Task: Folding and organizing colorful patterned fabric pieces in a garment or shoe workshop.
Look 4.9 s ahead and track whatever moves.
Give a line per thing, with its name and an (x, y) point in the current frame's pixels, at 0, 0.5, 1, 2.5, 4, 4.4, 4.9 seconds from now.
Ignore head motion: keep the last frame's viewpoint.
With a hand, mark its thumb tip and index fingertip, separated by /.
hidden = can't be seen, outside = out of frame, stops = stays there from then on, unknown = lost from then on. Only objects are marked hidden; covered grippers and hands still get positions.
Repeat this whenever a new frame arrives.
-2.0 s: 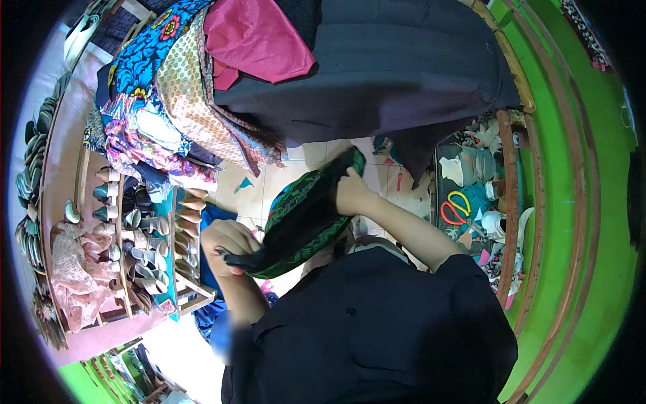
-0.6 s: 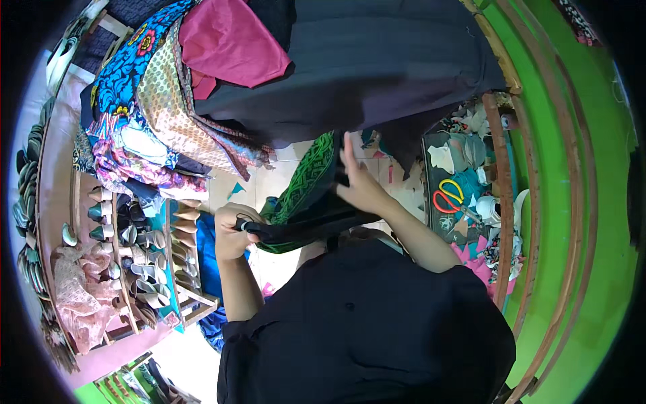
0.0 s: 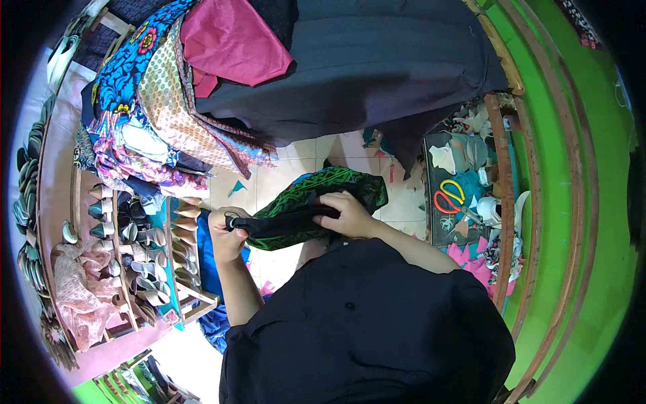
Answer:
blue floral fabric with green border: (305, 207) (289, 202) (296, 192) (330, 189) (327, 146) (326, 162) (341, 164)
left hand: (244, 231)/(245, 229) (185, 226)/(187, 215) (182, 209)/(190, 203) (196, 183)/(198, 183) (150, 114)/(160, 110) (184, 120)/(198, 118) (219, 145)/(206, 128)
right hand: (322, 213)/(319, 201) (370, 187)/(372, 186) (387, 157)/(381, 152) (465, 137)/(466, 116) (510, 105)/(507, 77) (483, 128)/(479, 97) (497, 116)/(488, 107)

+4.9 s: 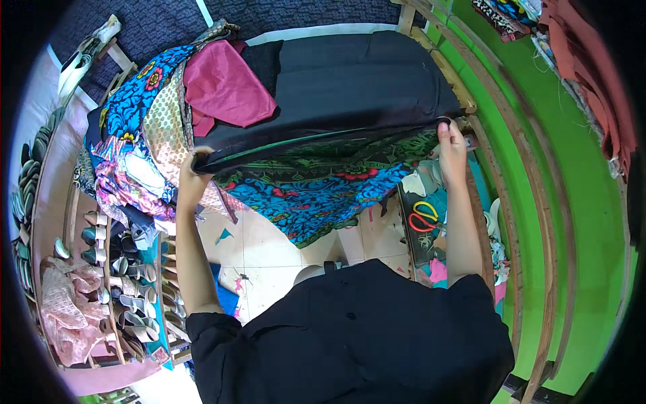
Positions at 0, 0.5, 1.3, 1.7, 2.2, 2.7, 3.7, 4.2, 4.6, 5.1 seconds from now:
blue floral fabric with green border: (318, 182) (317, 177) (310, 60) (317, 67) (311, 88) (313, 91) (316, 100) (317, 98) (322, 109) (316, 145)
left hand: (217, 174)/(208, 158) (197, 132)/(202, 152) (235, 4)/(232, 7) (252, 15)/(246, 6) (239, 64)/(239, 67) (252, 143)/(244, 147) (232, 141)/(232, 143) (229, 127)/(232, 135) (242, 166)/(246, 174) (151, 219)/(168, 221)
right hand: (440, 125)/(434, 122) (415, 143)/(421, 130) outside outside (368, 66)/(371, 54) (404, 120)/(416, 122) (399, 125)/(395, 124) (407, 123)/(401, 127) (415, 135)/(410, 143) (492, 160)/(489, 156)

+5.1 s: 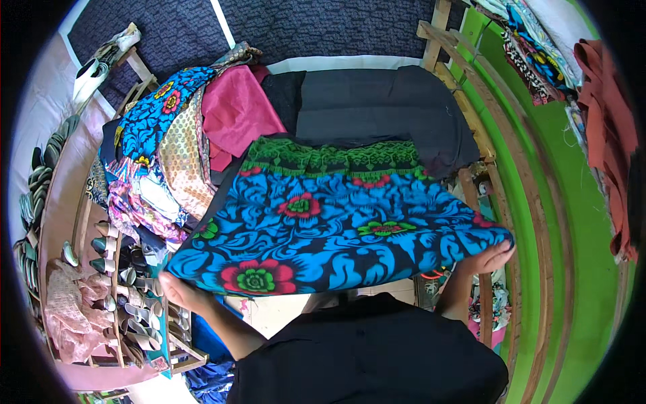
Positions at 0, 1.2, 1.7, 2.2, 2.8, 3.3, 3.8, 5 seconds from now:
blue floral fabric with green border: (333, 220) (326, 77) (341, 45) outside (354, 154) (359, 140) (340, 132) (346, 127)
left hand: (166, 264)/(183, 266) (210, 7)/(211, 10) outside (182, 1)/outside (215, 220)/(223, 219) (215, 178)/(211, 172) (270, 103)/(266, 99) (302, 87)/(298, 83)
right hand: (503, 233)/(502, 225) outside outside (502, 25)/(503, 21) (484, 197)/(482, 190) (502, 171)/(499, 167) (418, 90)/(423, 86) (400, 115)/(399, 113)

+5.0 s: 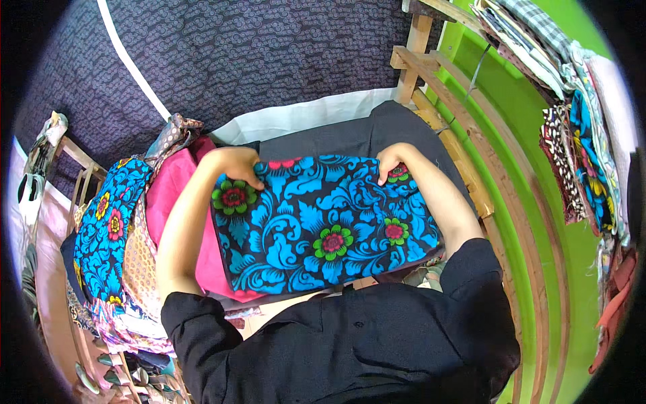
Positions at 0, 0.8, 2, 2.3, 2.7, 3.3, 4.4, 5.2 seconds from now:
blue floral fabric with green border: (325, 222) (347, 210) (355, 210) (352, 212) (357, 208) (353, 217) (329, 221) (328, 216)
left hand: (260, 189)/(254, 176) (279, 273)/(284, 261) (390, 259)/(404, 228) (389, 253)/(393, 228) (396, 236)/(401, 220) (386, 230)/(386, 208) (373, 193)/(386, 198) (340, 228)/(300, 192)
right hand: (386, 186)/(383, 177) (426, 258)/(426, 236) (443, 263)/(443, 258) (404, 266)/(396, 267) (419, 233)/(411, 229) (435, 235)/(433, 224) (430, 226)/(440, 195) (363, 166)/(360, 157)

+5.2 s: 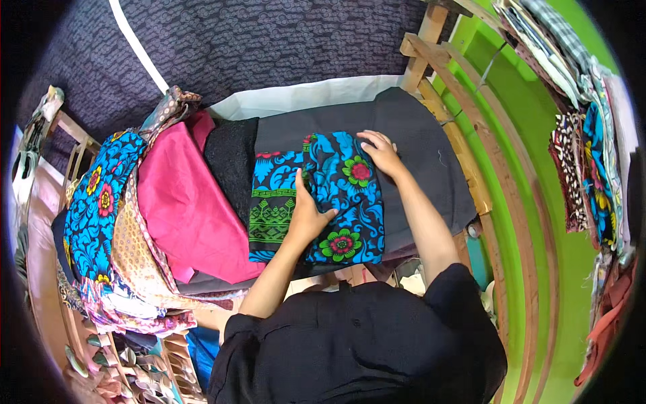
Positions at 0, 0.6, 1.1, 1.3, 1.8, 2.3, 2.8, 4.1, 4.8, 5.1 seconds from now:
blue floral fabric with green border: (323, 197) (312, 203) (315, 205) (318, 205) (345, 213) (302, 225) (306, 222) (385, 235) outside hidden
left hand: (334, 211)/(296, 170) (349, 230)/(351, 202) (362, 263)/(370, 224) (359, 257)/(371, 228) (363, 263)/(363, 244) (278, 279)/(266, 262) (326, 240)/(313, 215) (349, 258)/(347, 218) outside/(463, 401) outside
right hand: (361, 149)/(359, 139) (354, 149)/(356, 134) (380, 172)/(388, 168) (392, 196)/(396, 188) (390, 206)/(376, 196) (297, 249)/(286, 228) (303, 190)/(301, 169) (410, 277)/(419, 225) outside unknown

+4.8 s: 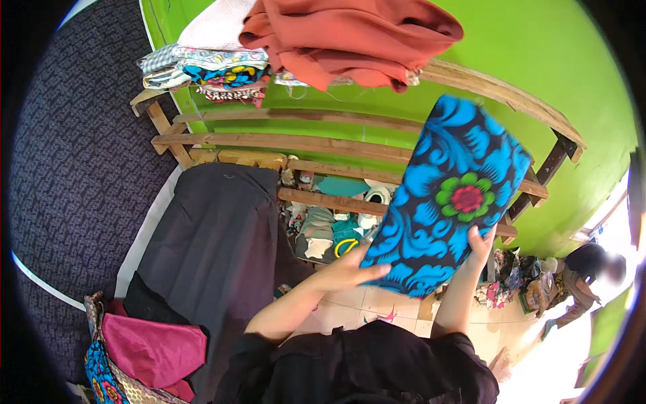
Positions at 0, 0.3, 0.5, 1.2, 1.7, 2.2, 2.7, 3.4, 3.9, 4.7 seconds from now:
blue floral fabric with green border: (449, 200) (504, 133) (486, 74) (461, 90) (461, 90) (461, 90) hidden hidden hidden hidden
blue floral fabric with yellow flowers: (101, 374) (101, 374) (101, 374) (101, 374) (101, 374) (101, 374) (101, 374) (101, 374) outside (169, 396)
left hand: (388, 268)/(395, 241) (454, 185)/(449, 160) (454, 101)/(452, 93) (398, 207)/(395, 198) (324, 349)/(320, 342) outside outside outside unknown
right hand: (470, 227)/(487, 200) (541, 143)/(553, 129) (518, 64)/(527, 64) (529, 134)/(532, 117) (395, 224)/(396, 211) (245, 367)/(237, 362) outside outside outside (196, 388)/(187, 386)

